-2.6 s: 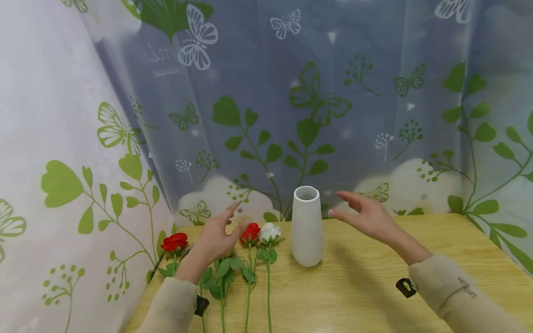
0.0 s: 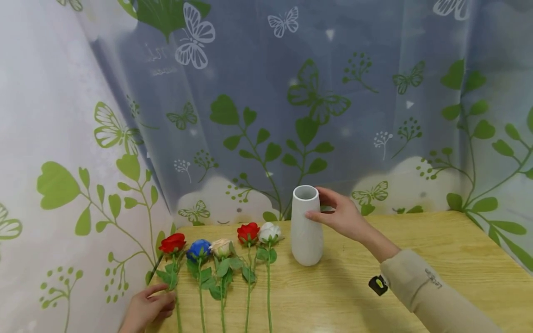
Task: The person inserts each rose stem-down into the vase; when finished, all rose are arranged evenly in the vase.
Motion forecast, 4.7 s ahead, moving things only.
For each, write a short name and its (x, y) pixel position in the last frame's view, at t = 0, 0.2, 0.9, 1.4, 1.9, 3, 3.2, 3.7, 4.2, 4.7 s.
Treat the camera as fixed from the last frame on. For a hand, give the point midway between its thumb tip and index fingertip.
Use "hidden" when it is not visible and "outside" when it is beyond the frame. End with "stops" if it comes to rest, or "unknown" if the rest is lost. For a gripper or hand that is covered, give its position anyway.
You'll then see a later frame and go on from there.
red rose: (173, 246) (173, 246) (172, 247) (167, 247) (157, 234) (153, 194) (139, 194) (126, 190) (146, 169) (168, 153)
left hand: (178, 282) (179, 283) (182, 287) (180, 289) (175, 275) (193, 229) (192, 219) (195, 195) (223, 176) (247, 170)

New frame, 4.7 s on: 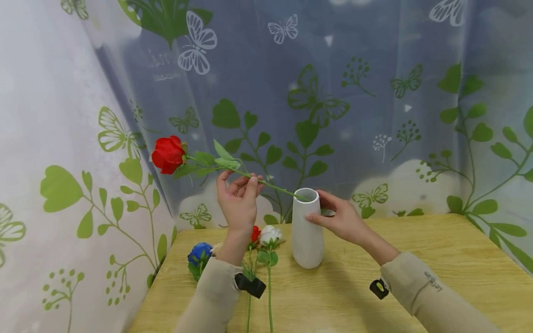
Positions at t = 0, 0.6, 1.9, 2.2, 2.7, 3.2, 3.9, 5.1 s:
red rose: (171, 155) (213, 131) (276, 127) (287, 156) (302, 162) stops
left hand: (248, 172) (274, 170) (298, 182) (297, 188) (286, 195) (261, 214) (219, 244) (204, 281)

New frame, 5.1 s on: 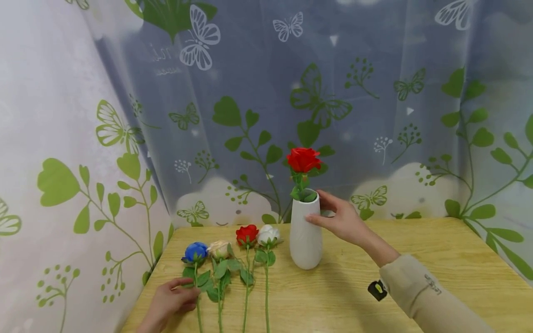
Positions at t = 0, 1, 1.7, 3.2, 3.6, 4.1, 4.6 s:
blue rose: (196, 253) (177, 231) (160, 196) (172, 163) (195, 154) (224, 144) (261, 146)
left hand: (201, 279) (192, 258) (194, 220) (228, 174) (247, 168) (264, 167) (285, 174)

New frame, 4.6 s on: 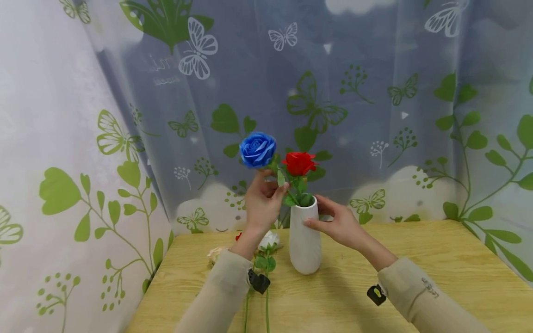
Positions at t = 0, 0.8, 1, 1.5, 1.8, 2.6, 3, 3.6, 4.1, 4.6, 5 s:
blue rose: (258, 151) (276, 164) (278, 166) (293, 172) (295, 176) (300, 186) stops
left hand: (282, 179) (290, 187) (292, 185) (298, 192) (297, 193) (270, 211) (251, 225) (224, 257) (221, 279) (222, 285) (221, 284)

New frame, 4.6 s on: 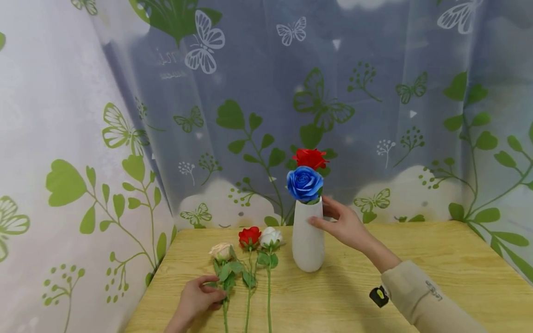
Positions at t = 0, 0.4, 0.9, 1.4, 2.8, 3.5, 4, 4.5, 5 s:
peach rose: (222, 252) (220, 252) (218, 251) (206, 236) (175, 186) (191, 169) (198, 159) (216, 152) (260, 148)
left hand: (225, 281) (224, 280) (220, 278) (215, 263) (219, 204) (239, 185) (253, 174) (263, 175) (286, 179)

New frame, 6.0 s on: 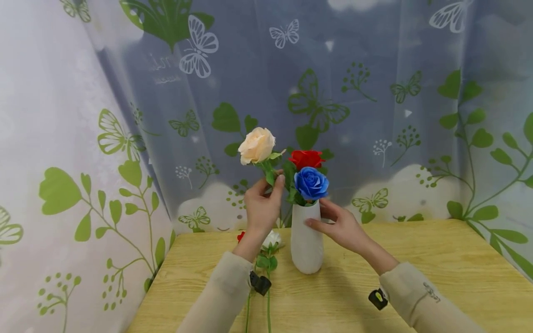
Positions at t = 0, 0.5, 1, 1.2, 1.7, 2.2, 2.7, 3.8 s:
peach rose: (257, 146) (282, 161) (295, 170) stops
left hand: (283, 175) (295, 193) (300, 203) (302, 198) (282, 193) (253, 212) (248, 246) (249, 276)

